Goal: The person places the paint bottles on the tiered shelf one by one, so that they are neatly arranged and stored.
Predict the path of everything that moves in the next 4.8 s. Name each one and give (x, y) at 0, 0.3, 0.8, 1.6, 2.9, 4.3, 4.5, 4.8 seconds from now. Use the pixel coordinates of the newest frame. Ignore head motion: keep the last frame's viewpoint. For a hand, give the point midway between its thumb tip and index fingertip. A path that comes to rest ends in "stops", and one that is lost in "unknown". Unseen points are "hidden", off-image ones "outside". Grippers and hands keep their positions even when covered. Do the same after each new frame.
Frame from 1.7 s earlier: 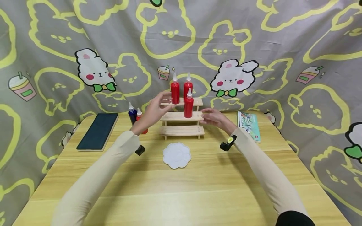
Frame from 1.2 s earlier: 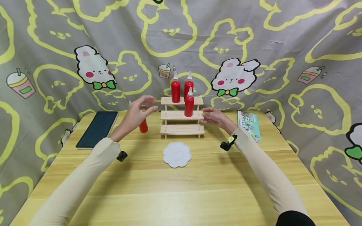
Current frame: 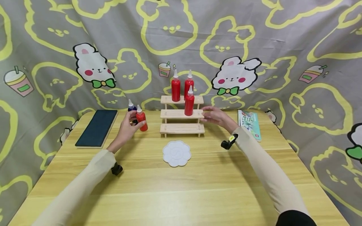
orange-red paint bottle: (141, 121) (142, 120) (142, 122) (140, 116) (143, 106) (152, 103) (153, 102) (159, 101)
left hand: (139, 116) (140, 118) (140, 118) (140, 112) (142, 100) (152, 97) (153, 96) (159, 96)

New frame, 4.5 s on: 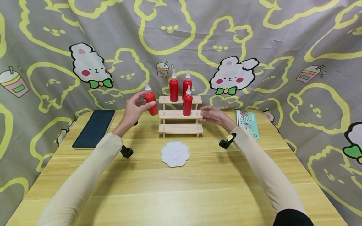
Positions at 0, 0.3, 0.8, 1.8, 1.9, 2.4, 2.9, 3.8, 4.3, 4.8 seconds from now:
orange-red paint bottle: (151, 102) (157, 102) (165, 102) (172, 105) stops
left hand: (151, 96) (157, 96) (166, 96) (174, 100) (174, 100) (173, 101) (163, 103) (132, 105) (122, 103) (128, 107)

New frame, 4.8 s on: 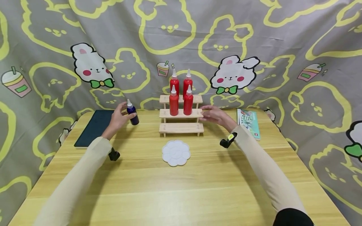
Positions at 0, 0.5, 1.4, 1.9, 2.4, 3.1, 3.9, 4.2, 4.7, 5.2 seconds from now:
dark blue paint bottle: (132, 114) (132, 115) (132, 110) (135, 109) (136, 108) (141, 107) (151, 108) (156, 112) (167, 116) (175, 120)
left hand: (129, 107) (130, 111) (129, 104) (132, 103) (133, 102) (139, 100) (149, 102) (156, 105) (167, 110) (176, 115)

